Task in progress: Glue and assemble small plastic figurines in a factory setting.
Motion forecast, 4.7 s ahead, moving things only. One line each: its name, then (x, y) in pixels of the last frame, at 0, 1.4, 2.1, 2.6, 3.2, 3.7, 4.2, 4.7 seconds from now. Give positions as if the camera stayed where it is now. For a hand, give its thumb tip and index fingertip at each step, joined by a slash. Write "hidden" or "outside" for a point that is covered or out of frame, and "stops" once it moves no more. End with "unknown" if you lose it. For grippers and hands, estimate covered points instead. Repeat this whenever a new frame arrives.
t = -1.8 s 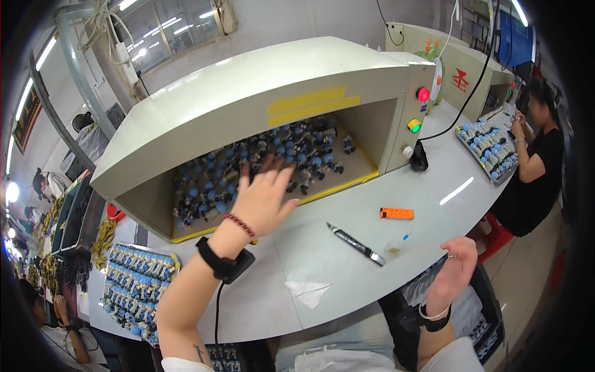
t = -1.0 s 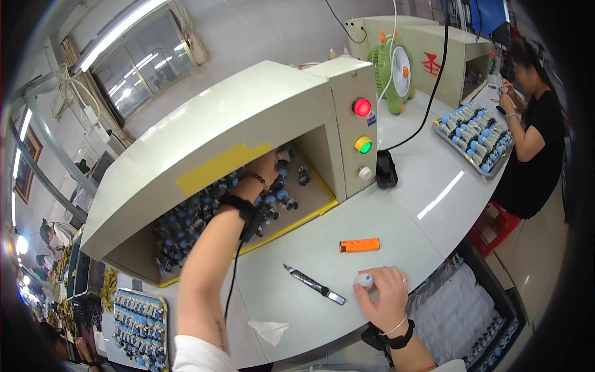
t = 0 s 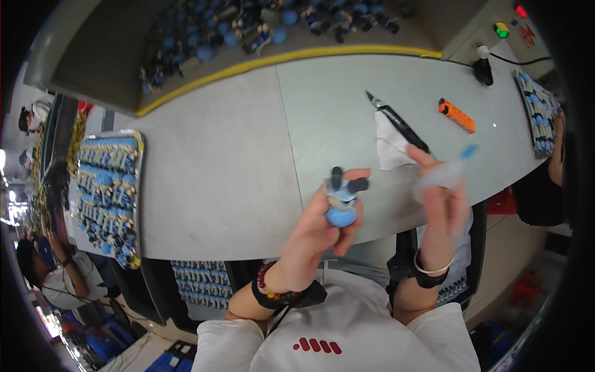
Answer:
blue and grey plastic figurine: (342, 198) (341, 234) (320, 234) (321, 188) (336, 233) (330, 237) stops
small glue bottle with blue nozzle: (441, 178) (454, 191) (450, 203) (452, 202) (434, 221) (404, 238) (399, 237) (449, 229)
left hand: (340, 228)/(357, 174) (330, 239)/(359, 196) (333, 237)/(333, 204) (330, 217)/(341, 177) (322, 264)/(352, 213) (332, 255)/(342, 226) (330, 253)/(344, 226) (313, 267)/(340, 223)
right hand: (429, 188)/(427, 165) (480, 210)/(469, 174) (485, 216)/(459, 203) (484, 213)/(462, 201) (483, 253)/(443, 232) (424, 290)/(392, 240) (399, 291)/(382, 231) (496, 260)/(458, 240)

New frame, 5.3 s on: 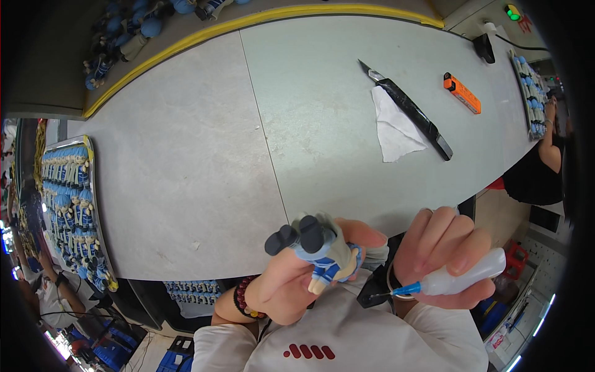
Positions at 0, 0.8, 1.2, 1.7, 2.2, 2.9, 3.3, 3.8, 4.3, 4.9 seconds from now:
blue and grey plastic figurine: (321, 249) (299, 268) (303, 265) (311, 254) (326, 270) (323, 262) (318, 295) (322, 292) (339, 230) (332, 252)
small glue bottle with blue nozzle: (458, 274) (410, 306) (389, 326) (497, 292) (483, 153) (477, 153) (475, 152) (474, 153) (476, 157) (483, 214)
left hand: (331, 280)/(357, 259) (342, 275)/(325, 241) (345, 278)/(328, 234) (324, 295)/(342, 253) (329, 289)/(344, 261) (359, 303)/(342, 242) (360, 304)/(348, 250) (359, 304)/(352, 259) (333, 267)/(343, 184) (305, 320)/(332, 247)
right hand: (489, 297)/(452, 274) (383, 354)/(380, 284) (352, 359)/(365, 300) (504, 326)/(497, 287) (489, 150)/(500, 126) (481, 151)/(491, 125) (480, 151)/(491, 126) (479, 152)/(488, 127) (482, 156)/(489, 130) (503, 222)/(492, 158)

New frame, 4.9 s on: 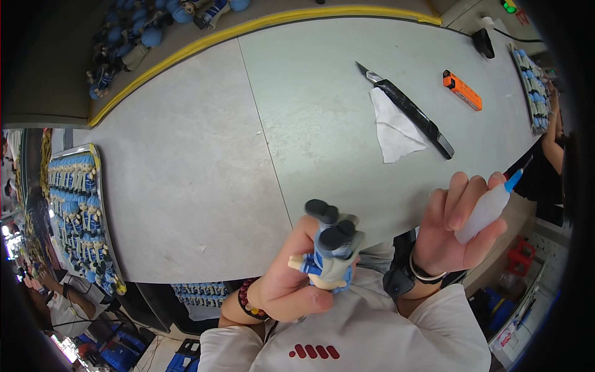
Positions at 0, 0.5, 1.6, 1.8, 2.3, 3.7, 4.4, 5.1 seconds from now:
blue and grey plastic figurine: (333, 253) (320, 251) (336, 253) (335, 253) (342, 265) (337, 264) (362, 248) (346, 258)
small glue bottle with blue nozzle: (483, 212) (480, 264) (413, 309) (432, 307) (482, 276) (481, 274) (488, 272) (478, 284)
left hand: (308, 318)/(334, 248) (321, 291)/(337, 239) (350, 268)/(329, 232) (348, 273)/(329, 234) (351, 290)/(347, 247) (349, 298)/(343, 261) (362, 299)/(362, 231) (352, 311)/(360, 244)
right hand: (504, 219)/(492, 155) (500, 299)/(481, 257) (384, 356)/(394, 279) (416, 355)/(414, 289) (502, 310)/(483, 264) (507, 298)/(482, 264) (515, 288)/(490, 265) (490, 324)/(467, 283)

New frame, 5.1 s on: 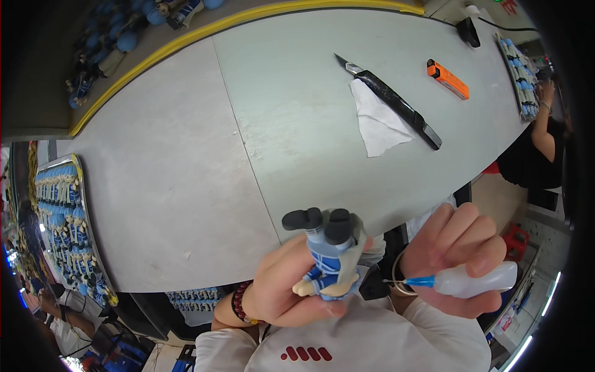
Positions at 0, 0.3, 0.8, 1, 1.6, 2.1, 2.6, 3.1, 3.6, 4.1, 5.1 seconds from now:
blue and grey plastic figurine: (331, 258) (332, 257) (339, 255) (323, 253) (363, 256) (376, 259) (380, 259) (382, 259) (382, 257) (380, 255) (375, 262)
small glue bottle with blue nozzle: (471, 280) (450, 289) (441, 297) (495, 270) (464, 128) stops
left hand: (342, 311)/(345, 243) (340, 309)/(328, 228) (336, 302)/(325, 226) (334, 294)/(346, 234) (324, 287)/(346, 238) (334, 293)/(352, 256) (349, 295)/(352, 257) (352, 297)/(354, 259) (347, 289)/(360, 245) (348, 286)/(361, 248) (337, 292)/(355, 245)
right hand: (487, 317)/(460, 277) (446, 346)/(430, 282) (427, 352)/(418, 283) (475, 325)/(516, 253) (495, 173)/(513, 141) (365, 279)/(311, 238) (360, 275)/(322, 246) (366, 276)/(325, 247) (368, 276)/(320, 242) (372, 273)/(318, 233) (348, 302)/(319, 213)

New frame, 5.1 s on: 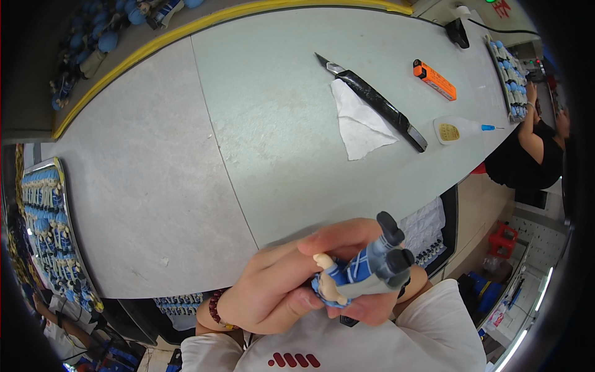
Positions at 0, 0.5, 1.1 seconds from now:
blue and grey plastic figurine: (361, 270) (290, 256) (299, 236)
left hand: (320, 302)/(339, 252) (275, 278)/(281, 229) (264, 266)/(262, 219)
right hand: (333, 310)/(300, 218) (291, 297)/(265, 261) (304, 287)/(276, 258)

